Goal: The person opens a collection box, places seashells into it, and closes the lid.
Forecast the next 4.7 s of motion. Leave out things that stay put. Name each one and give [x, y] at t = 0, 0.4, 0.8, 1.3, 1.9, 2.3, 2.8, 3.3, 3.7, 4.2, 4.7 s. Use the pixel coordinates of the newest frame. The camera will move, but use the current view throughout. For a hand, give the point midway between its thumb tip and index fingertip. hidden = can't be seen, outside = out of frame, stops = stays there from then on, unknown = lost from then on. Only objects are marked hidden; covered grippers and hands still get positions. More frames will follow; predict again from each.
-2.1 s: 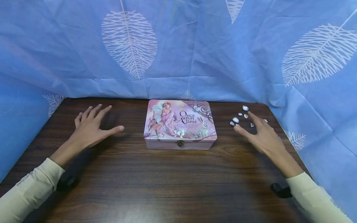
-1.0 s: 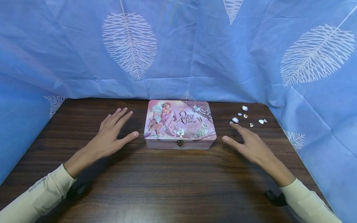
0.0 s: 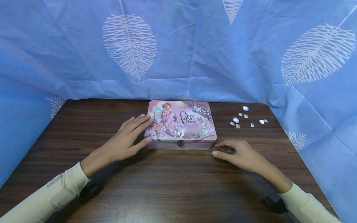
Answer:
left hand: [155, 129] [158, 131] [159, 134] [161, 134] [161, 135] [161, 135] [161, 134] [160, 132] [159, 130] [159, 129] [158, 122]
right hand: [218, 149] [210, 152] [201, 154] [193, 153] [188, 151] [186, 151] [185, 153] [191, 151] [211, 138] [223, 127] [222, 121]

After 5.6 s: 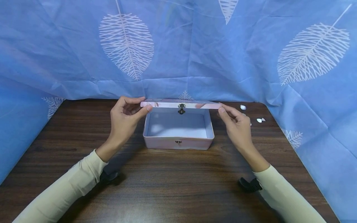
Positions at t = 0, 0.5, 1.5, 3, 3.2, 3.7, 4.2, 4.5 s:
pink hinged tin box: [179, 125] [183, 125] [185, 124] [185, 121] [185, 122] [185, 124] [184, 127] [185, 129]
left hand: [149, 104] [149, 101] [151, 91] [154, 90] [155, 89] [156, 91] [156, 95] [156, 98]
right hand: [224, 107] [227, 101] [230, 90] [222, 94] [222, 94] [221, 95] [219, 98] [218, 100]

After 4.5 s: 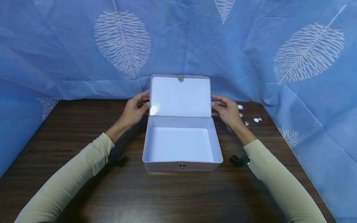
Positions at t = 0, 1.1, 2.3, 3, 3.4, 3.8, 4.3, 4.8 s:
left hand: [154, 96] [154, 105] [151, 106] [149, 112] [146, 116] [146, 118] [149, 131] [152, 137]
right hand: [215, 100] [212, 106] [224, 113] [238, 117] [245, 117] [252, 118] [254, 120] [255, 121]

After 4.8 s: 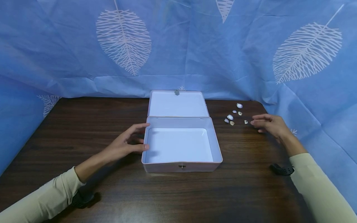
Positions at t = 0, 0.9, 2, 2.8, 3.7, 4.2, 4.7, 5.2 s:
small white seashell: [259, 118] [259, 118] [259, 118] [259, 117] [252, 115] [245, 115] [235, 115] [224, 115]
right hand: [254, 120] [264, 118] [261, 118] [262, 117] [254, 114] [249, 115] [239, 115] [228, 116]

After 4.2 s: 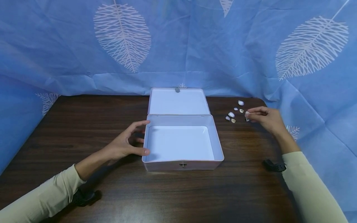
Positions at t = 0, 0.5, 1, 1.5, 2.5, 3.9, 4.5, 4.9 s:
small white seashell: [247, 113] [237, 113] [225, 113] [216, 115] [200, 119] [194, 135] stops
right hand: [251, 113] [241, 113] [229, 114] [220, 116] [203, 120] [203, 122] [213, 121] [219, 120]

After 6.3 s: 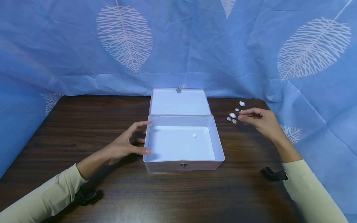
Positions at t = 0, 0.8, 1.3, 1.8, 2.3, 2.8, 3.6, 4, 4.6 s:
small cream and brown seashell: [249, 120] [249, 120] [249, 120] [249, 122] [248, 121] [248, 118] [240, 117] [232, 117] [219, 118]
right hand: [243, 115] [255, 118] [254, 120] [253, 121] [254, 120] [254, 119] [245, 117] [236, 119] [224, 120]

